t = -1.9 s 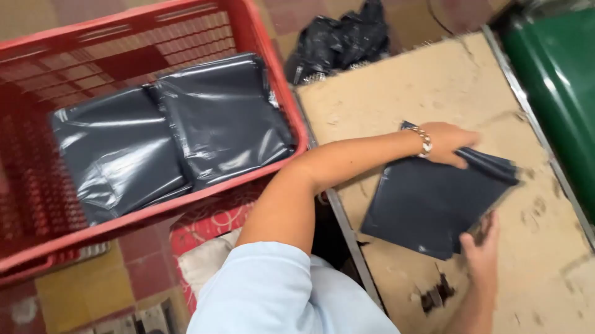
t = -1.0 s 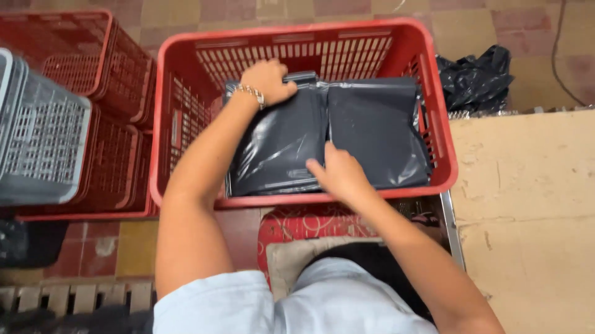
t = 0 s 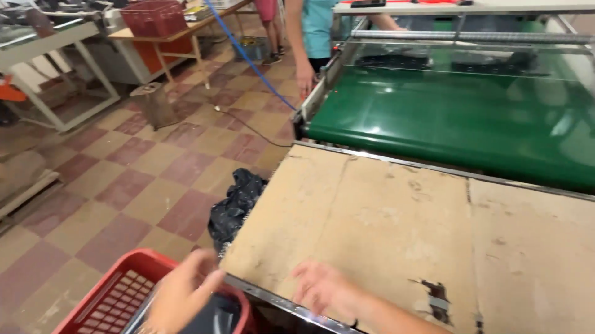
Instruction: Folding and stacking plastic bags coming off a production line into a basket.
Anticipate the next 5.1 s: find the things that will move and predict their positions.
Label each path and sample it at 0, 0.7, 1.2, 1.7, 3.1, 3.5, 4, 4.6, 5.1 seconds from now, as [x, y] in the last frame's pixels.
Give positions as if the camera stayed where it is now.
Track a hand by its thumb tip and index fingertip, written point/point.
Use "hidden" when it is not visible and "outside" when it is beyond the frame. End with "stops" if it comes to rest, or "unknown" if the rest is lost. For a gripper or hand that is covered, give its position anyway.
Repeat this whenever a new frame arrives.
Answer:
right hand: [304, 286]/[294, 276] [456, 223]/[450, 219] unknown

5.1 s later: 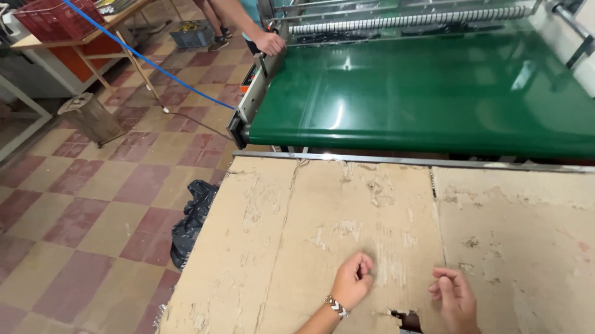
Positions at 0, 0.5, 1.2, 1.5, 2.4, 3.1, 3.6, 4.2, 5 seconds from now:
stack of black plastic bags: [333, 37] [333, 37] [333, 37] [321, 109] outside [323, 223] [305, 208] [304, 235] [292, 209]
stack of black plastic bags: [451, 29] [451, 29] [451, 29] [457, 99] [485, 227] stops
left hand: [365, 278]/[371, 272] [372, 233]/[371, 227] [324, 139]/[324, 148] [305, 139]/[307, 153] outside [272, 186]/[251, 179] [246, 283]/[239, 286] [306, 224]/[293, 203] [310, 217]/[300, 211]
right hand: [444, 277]/[435, 272] [453, 241]/[448, 235] [494, 149]/[478, 161] [483, 160]/[471, 165] outside [380, 204]/[382, 200] [387, 268]/[401, 234] [369, 172]/[371, 153] [361, 171]/[365, 172]

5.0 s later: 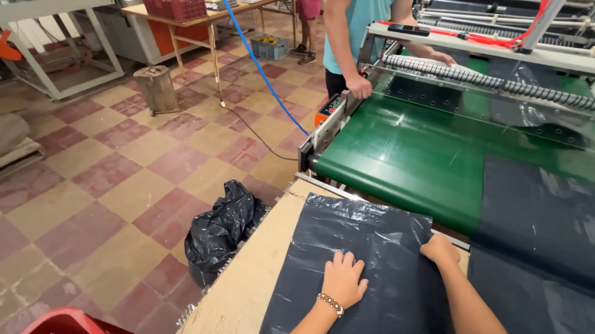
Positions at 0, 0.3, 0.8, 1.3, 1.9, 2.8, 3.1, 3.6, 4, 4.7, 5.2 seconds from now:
stack of black plastic bags: [358, 269] [364, 278] outside outside outside outside outside outside outside outside outside
left hand: [366, 280]/[358, 270] [361, 264]/[352, 273] [267, 262]/[275, 258] outside outside outside outside outside outside/[320, 325] outside outside
right hand: [428, 250]/[430, 252] [425, 243]/[431, 230] outside outside outside outside outside outside outside outside outside

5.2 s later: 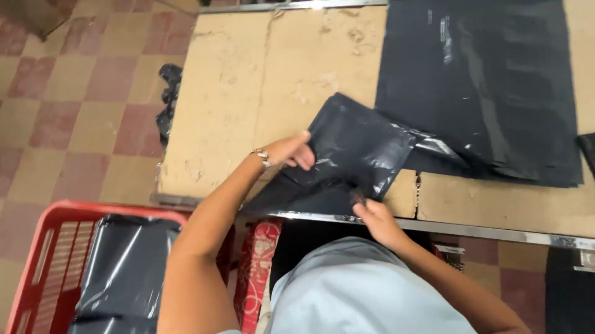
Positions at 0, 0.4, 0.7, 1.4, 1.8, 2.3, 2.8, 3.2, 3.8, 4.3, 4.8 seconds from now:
stack of black plastic bags: [344, 158] [350, 150] [300, 149] [293, 144] stops
stack of black plastic bags: [479, 88] [479, 88] [474, 97] [469, 92] [479, 79] [504, 91] [499, 142] [444, 105] [423, 103] [442, 97] [441, 136]
left hand: [306, 130]/[316, 159] [306, 145]/[298, 143] [309, 115]/[295, 120] [390, 135]/[387, 124] [418, 171]/[397, 133] [384, 161]/[386, 161] [400, 214]/[376, 201] outside [381, 18]/outside [346, 44]/[377, 67] [367, 87]/[359, 83]
right hand: [358, 206]/[351, 209] [387, 180]/[369, 184] [562, 149]/[566, 147] [531, 152]/[576, 160] [540, 147]/[557, 165] outside outside [552, 11]/[569, 15] [497, 20]/[523, 12] [523, 45]/[544, 34] [539, 169]/[522, 164]

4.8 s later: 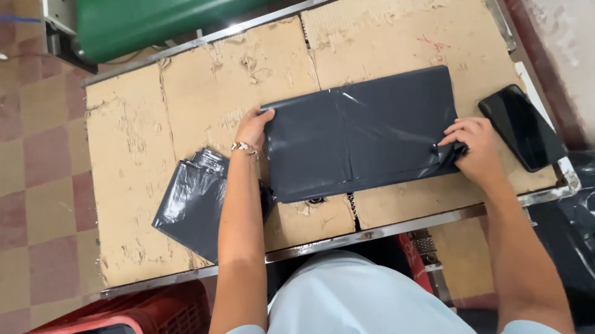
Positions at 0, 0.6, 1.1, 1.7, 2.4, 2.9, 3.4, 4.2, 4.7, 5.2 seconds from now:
stack of black plastic bags: [197, 206] [197, 206] [197, 206] [197, 206] [250, 187] [254, 164] outside hidden hidden hidden
stack of black plastic bags: [361, 135] [402, 131] [427, 142] [430, 161] [221, 211] [229, 197] outside outside hidden hidden
left hand: [271, 110]/[265, 106] [363, 209]/[348, 203] [379, 107]/[372, 115] [354, 177]/[362, 159] [186, 186]/[173, 186] [190, 178]/[161, 161] outside outside [178, 99]/[181, 101] [135, 30]/[164, 40]
right hand: [457, 144]/[440, 144] [365, 211]/[365, 185] [463, 173]/[435, 171] [431, 172]/[434, 158] [249, 225]/[253, 228] [265, 190]/[250, 170] outside outside [330, 54]/[318, 56] outside

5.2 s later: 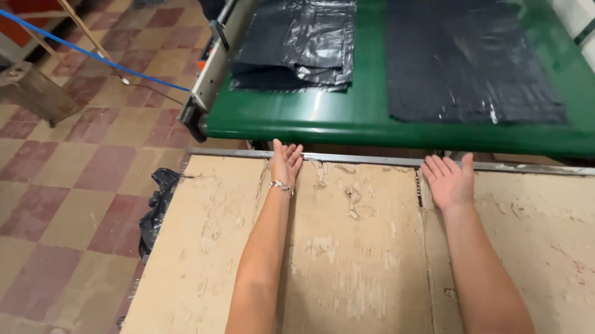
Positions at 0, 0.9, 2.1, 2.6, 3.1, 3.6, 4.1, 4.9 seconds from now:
stack of black plastic bags: [297, 46] outside outside outside outside [281, 298] [274, 292] [268, 288]
left hand: [274, 137]/[286, 145] outside outside outside outside [216, 277]/[205, 268] [215, 259]/[208, 250] [209, 236]/[245, 228]
right hand: [472, 152]/[445, 159] outside outside/[353, 312] outside unknown

